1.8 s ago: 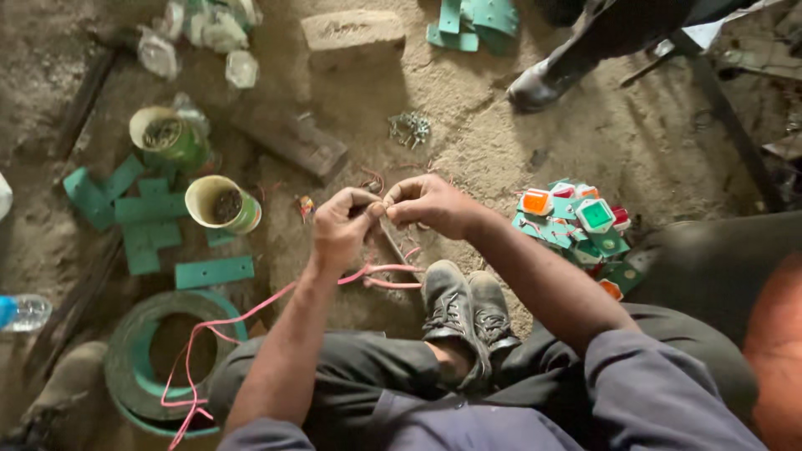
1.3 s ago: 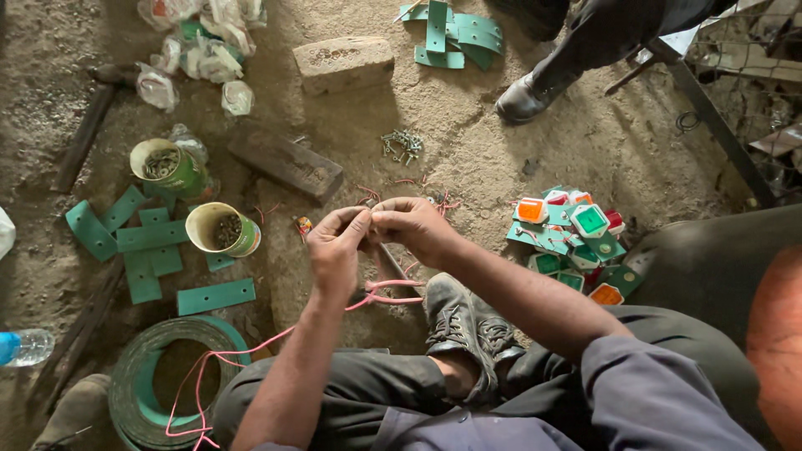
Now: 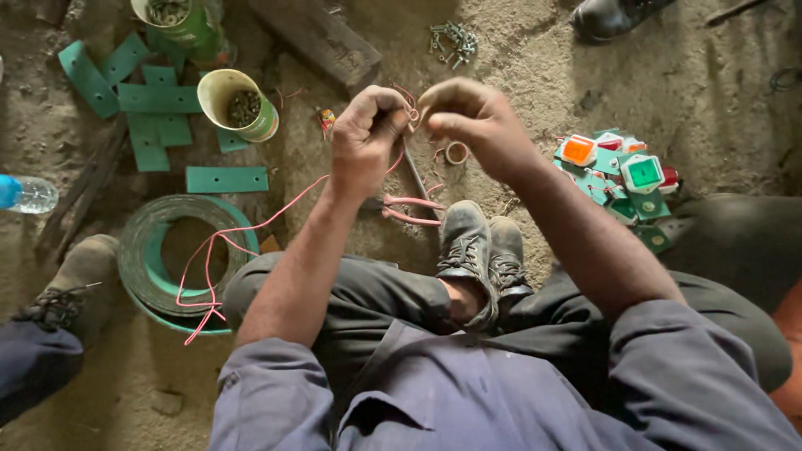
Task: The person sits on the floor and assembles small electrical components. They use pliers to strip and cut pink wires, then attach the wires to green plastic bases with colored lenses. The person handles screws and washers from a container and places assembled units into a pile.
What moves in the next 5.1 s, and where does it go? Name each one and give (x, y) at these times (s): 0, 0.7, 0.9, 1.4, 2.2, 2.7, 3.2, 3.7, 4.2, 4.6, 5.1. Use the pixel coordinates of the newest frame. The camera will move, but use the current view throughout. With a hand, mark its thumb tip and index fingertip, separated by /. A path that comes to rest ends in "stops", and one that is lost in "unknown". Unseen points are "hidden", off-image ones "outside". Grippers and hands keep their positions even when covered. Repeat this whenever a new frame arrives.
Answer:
long pink wire: (257, 225) (263, 238) (226, 200) (244, 229) (245, 205) (244, 213) (233, 221) (234, 219) (229, 221) (225, 221) (235, 224)
pink-handled pliers: (391, 207) (391, 207) (391, 207) (391, 207) (391, 207) (391, 207) (389, 203) (417, 144) (402, 148) (404, 147) (412, 150)
left hand: (408, 112)/(407, 110) (419, 128)/(420, 123) (419, 133)/(419, 129) (420, 136)/(419, 130) (373, 149)/(386, 143) (380, 129)/(380, 124) (375, 120)/(374, 120) (367, 120)/(364, 115) (375, 127)/(371, 123) (376, 126)/(371, 122) (387, 118)/(380, 112)
right hand: (435, 121)/(427, 104) (436, 138)/(439, 131) (435, 138)/(437, 134) (434, 135)/(433, 133) (455, 120)/(460, 118) (439, 126)/(443, 121) (392, 206)/(404, 197) (428, 190)/(410, 169) (426, 187)/(413, 170) (429, 179)/(412, 158) (408, 176)/(411, 168)

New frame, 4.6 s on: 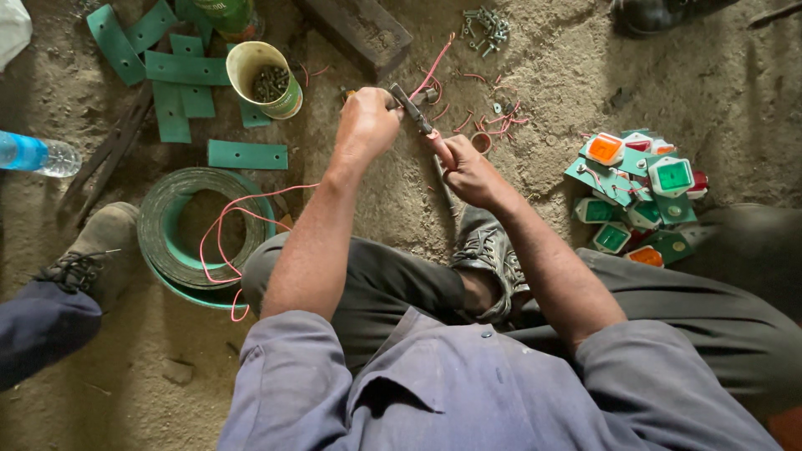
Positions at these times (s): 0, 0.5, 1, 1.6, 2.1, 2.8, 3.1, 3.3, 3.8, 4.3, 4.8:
long pink wire: (251, 195) (258, 200) (282, 190) stops
pink-handled pliers: (431, 133) (440, 137) (425, 124) (491, 118) (496, 119) (473, 106) (469, 88) (456, 103) (455, 108) (448, 124) (439, 138)
short pink wire piece: hidden (447, 66) (423, 98) (397, 134) (392, 123) (394, 59) (385, 58) (390, 65) (409, 83) (416, 94) (410, 108)
left hand: (402, 111)/(396, 107) (414, 103)/(407, 97) (395, 80)/(409, 68) (358, 122)/(354, 118) (398, 144)/(411, 138) (389, 69)/(391, 61) (383, 49)/(391, 50) (388, 64)/(394, 65) (415, 85)/(414, 77) (408, 100)/(414, 99) (403, 118)/(402, 126)
right hand: (450, 169)/(435, 146) (430, 164)/(433, 156) (417, 162)/(414, 160) (473, 139)/(477, 130) (475, 162)/(476, 167) (463, 156)/(456, 144) (465, 150)/(449, 121) (463, 159)/(443, 116) (465, 138)/(454, 119) (454, 141)/(449, 126) (448, 166)/(436, 148)

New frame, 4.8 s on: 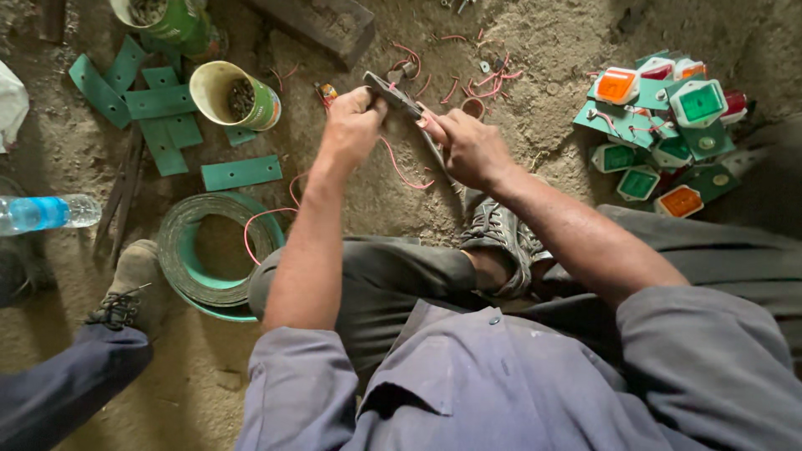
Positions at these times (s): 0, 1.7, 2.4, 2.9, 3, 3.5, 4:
pink-handled pliers: (424, 115) (405, 158) stops
small metal hammer: (434, 150) (434, 150) (431, 123) (414, 117) (415, 121) (420, 129) (415, 132)
short pink wire piece: (386, 90) (325, 62) (321, 75) (319, 80) (306, 76) (313, 71) (324, 74)
left hand: (382, 102)/(384, 111) (337, 63)/(340, 63) (314, 44)/(321, 62) (309, 44)/(313, 62) (300, 44)/(307, 61) (312, 43)/(318, 58) (322, 47)/(326, 59)
right hand: (440, 142)/(424, 125) (420, 47)/(422, 51) (436, 133)/(446, 125) (421, 131)/(425, 116) (419, 134)/(422, 117) (422, 140)/(430, 129) (421, 139)/(427, 132)

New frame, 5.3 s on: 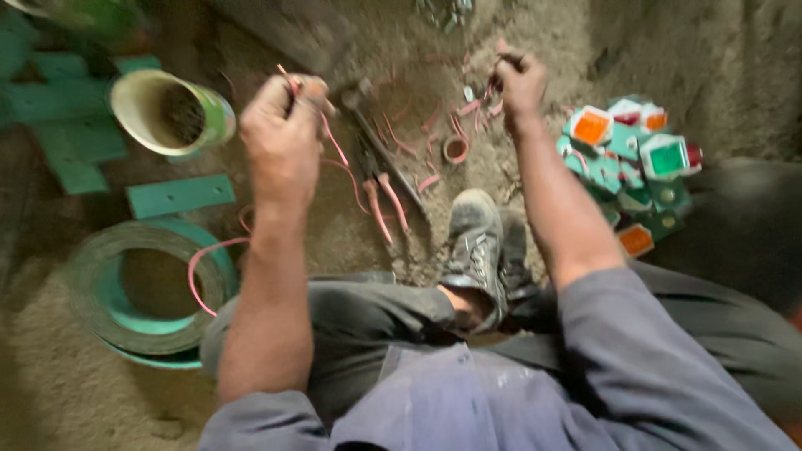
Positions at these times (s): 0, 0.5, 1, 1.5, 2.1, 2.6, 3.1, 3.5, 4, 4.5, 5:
short pink wire piece: (316, 108) (379, 122) (379, 122) (386, 119) (388, 117) (382, 116) (384, 122) (392, 116) hidden hidden hidden
bunch of short pink wires: (494, 100) hidden hidden hidden hidden hidden hidden (395, 134) (412, 111) (410, 107) (417, 104)
left hand: (317, 86)/(324, 103) (386, 119)/(388, 125) (393, 133)/(386, 130) (389, 122)/(384, 126) (395, 121)/(391, 128) (392, 119)/(390, 127) (395, 133)/(386, 132) (382, 121)/(385, 116) (383, 147)/(386, 139) (390, 132)/(390, 119) (400, 127)/(393, 116)
right hand: (492, 59)/(488, 49) (373, 156)/(362, 151) (381, 148)/(375, 154) (382, 147)/(375, 148) (383, 148)/(379, 153) (382, 152)/(380, 160) (384, 158)/(376, 162) (384, 134)/(379, 145) (405, 115)/(395, 122) (405, 112)/(391, 113) (410, 110)/(398, 106)

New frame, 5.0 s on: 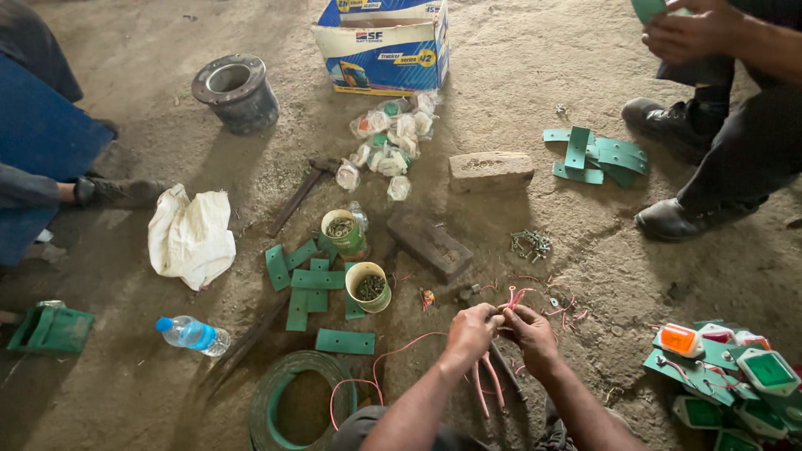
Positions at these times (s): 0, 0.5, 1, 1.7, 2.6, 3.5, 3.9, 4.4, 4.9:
long pink wire: (375, 368) (375, 368) (375, 368) (375, 368) (375, 368) (375, 368) (370, 375) (375, 378) (380, 397)
pink-handled pliers: (482, 362) (482, 362) (482, 362) (482, 362) (482, 362) (482, 362) (478, 356) (489, 348) (531, 309)
bunch of short pink wires: (513, 302) (517, 304) (543, 301) (531, 297) (609, 293) (572, 294) stops
left hand: (499, 318)/(495, 311) (501, 320)/(494, 317) (339, 264)/(384, 226) (345, 264)/(387, 236) (394, 263)/(414, 262) (466, 313)/(453, 303) (456, 355)/(454, 342) (459, 353)/(453, 344) (475, 335)/(469, 331)
right hand: (508, 310)/(499, 308) (511, 307)/(501, 306) (533, 307)/(527, 311) (524, 301)/(517, 302) (593, 290)/(586, 289) (572, 285)/(573, 278) (480, 392)/(489, 357) (481, 376)/(478, 356) (521, 324)/(509, 320)

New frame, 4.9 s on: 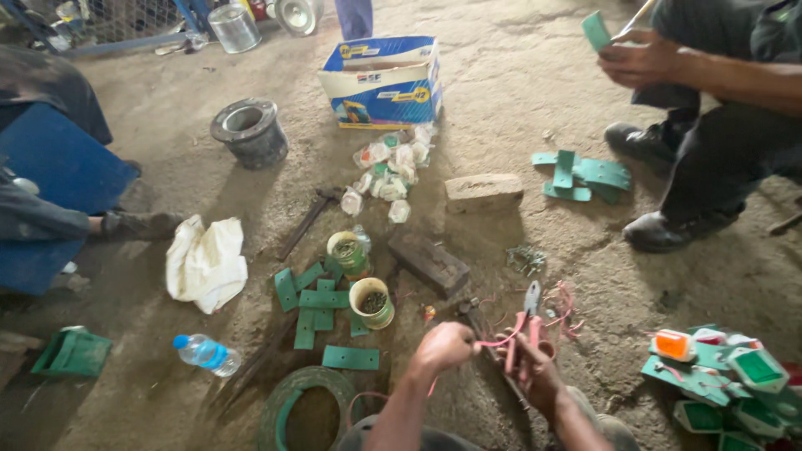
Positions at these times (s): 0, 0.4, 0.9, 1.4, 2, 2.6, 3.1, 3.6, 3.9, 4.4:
long pink wire: (382, 396) (374, 394) (451, 366) (387, 383) (400, 396) (439, 387) (435, 384) (431, 381) (443, 380) (395, 389)
pink-handled pliers: (528, 319) (522, 319) (514, 336) (516, 320) (526, 314) (530, 316) (530, 314) (528, 309) (530, 307) (532, 304)
left hand: (476, 347)/(470, 345) (459, 368)/(447, 368) (447, 365)/(430, 361) (489, 359)/(482, 357) (497, 361)/(491, 371) (534, 220)/(468, 170) (578, 207)/(384, 151) (493, 218)/(471, 188) (489, 317)/(480, 295) (473, 359)/(482, 350)
right hand: (520, 336)/(509, 333) (503, 337)/(492, 338) (488, 350)/(490, 356) (491, 341)/(488, 341) (496, 340)/(498, 340) (500, 338)/(503, 339) (501, 337)/(501, 335) (499, 332)/(501, 330) stops

